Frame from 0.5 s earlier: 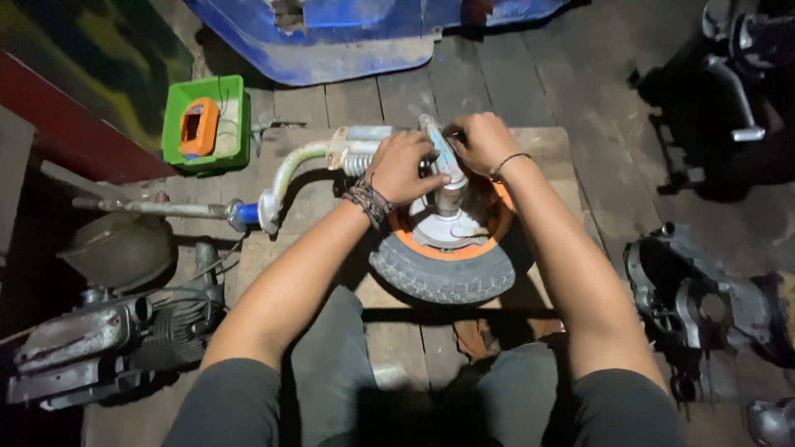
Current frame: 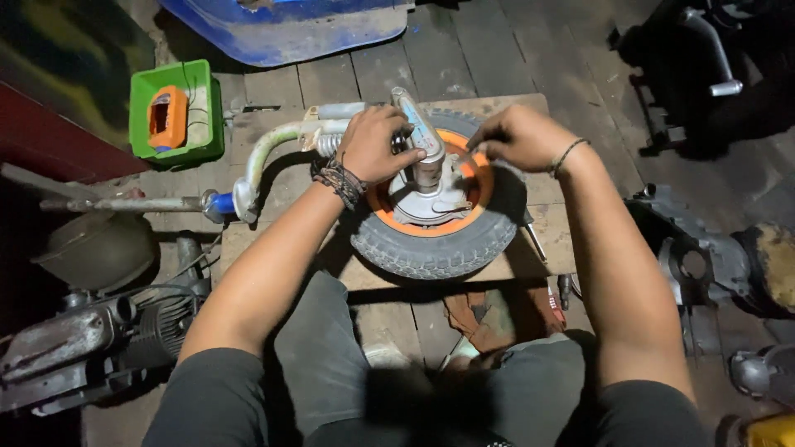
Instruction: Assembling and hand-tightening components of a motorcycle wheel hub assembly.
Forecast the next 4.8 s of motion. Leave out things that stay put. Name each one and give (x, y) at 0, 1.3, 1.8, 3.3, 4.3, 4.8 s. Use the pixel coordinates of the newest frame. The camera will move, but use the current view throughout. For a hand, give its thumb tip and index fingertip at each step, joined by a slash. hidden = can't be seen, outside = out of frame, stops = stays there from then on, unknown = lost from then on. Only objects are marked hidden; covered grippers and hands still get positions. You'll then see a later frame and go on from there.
small metal wrench: (470, 153) (457, 147) (457, 88) (458, 100) (471, 162) (440, 90)
right hand: (485, 149)/(476, 150) (466, 146)/(458, 148) (471, 92)/(464, 95) (474, 105)/(474, 106) (482, 159)/(471, 160) (449, 92)/(459, 98)

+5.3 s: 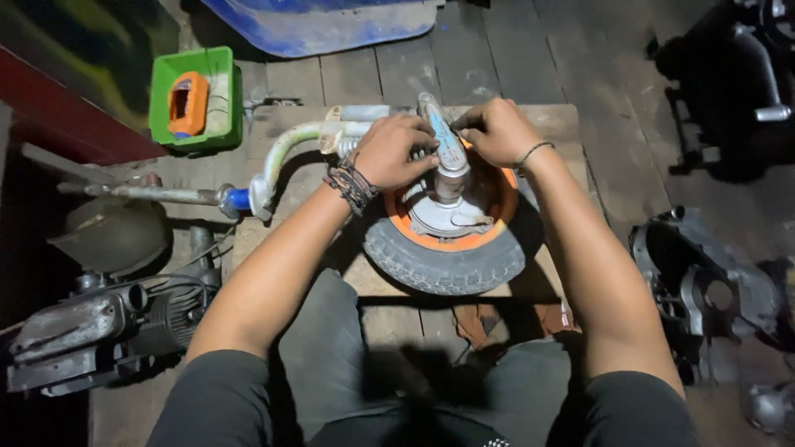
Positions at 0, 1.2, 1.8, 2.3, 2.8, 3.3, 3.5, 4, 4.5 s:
small metal wrench: (460, 134) (455, 120) (516, 169) (520, 131) (476, 77) (419, 92) (407, 92) (417, 114) (413, 175)
left hand: (437, 161)/(434, 149) (440, 166)/(439, 146) (439, 167)/(439, 147) (431, 143)/(425, 108) (426, 121)/(425, 113) (418, 98)/(421, 104) (405, 98)/(404, 103) (418, 120)/(406, 132) (412, 195)/(400, 199)
right hand: (463, 131)/(457, 130) (461, 120)/(450, 117) (530, 158)/(529, 165) (530, 130)/(519, 129) (484, 90)/(487, 86) (421, 110)/(435, 107) (444, 132)/(452, 124) (451, 145)/(459, 136) (500, 112)/(503, 121)

